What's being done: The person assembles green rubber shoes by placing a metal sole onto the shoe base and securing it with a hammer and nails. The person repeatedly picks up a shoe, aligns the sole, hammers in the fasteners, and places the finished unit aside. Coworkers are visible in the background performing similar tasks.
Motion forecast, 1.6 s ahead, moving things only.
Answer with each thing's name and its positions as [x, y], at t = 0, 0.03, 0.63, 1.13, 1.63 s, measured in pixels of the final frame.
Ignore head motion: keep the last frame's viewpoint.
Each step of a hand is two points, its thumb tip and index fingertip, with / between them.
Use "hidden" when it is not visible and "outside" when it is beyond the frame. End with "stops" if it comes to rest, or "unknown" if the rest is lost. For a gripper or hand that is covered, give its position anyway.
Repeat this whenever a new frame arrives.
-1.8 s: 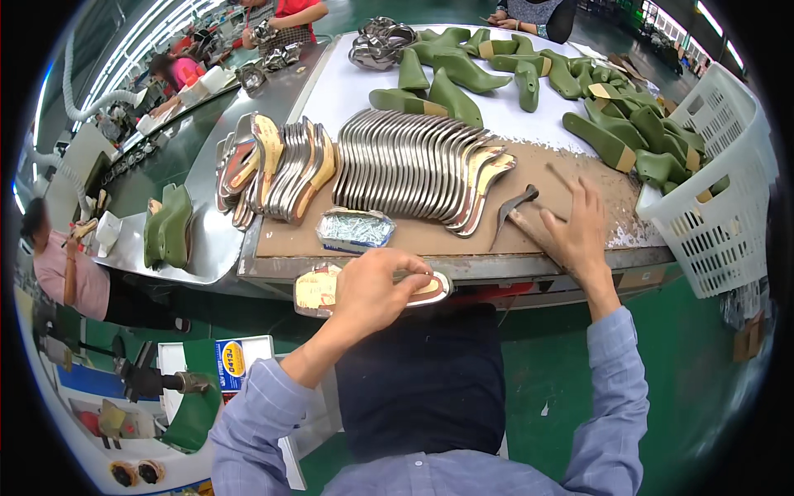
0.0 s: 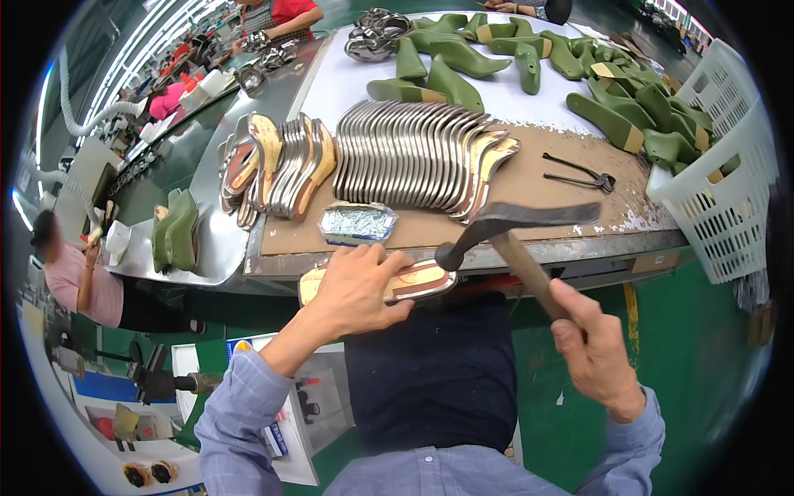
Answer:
wooden-handled cobbler's hammer: [515, 252] [517, 247] [701, 156] [554, 225] [551, 190]
green shoe last with insole: [378, 284] [378, 283] [376, 283] [379, 282] [401, 260]
left hand: [405, 303]/[405, 264] [406, 303]/[404, 264] [409, 302]/[402, 267] [410, 303]/[403, 265] [398, 298]/[397, 230]
right hand: [562, 324]/[564, 280] [566, 321]/[569, 274] [673, 309]/[689, 224] [544, 314]/[551, 274] [570, 236]/[562, 215]

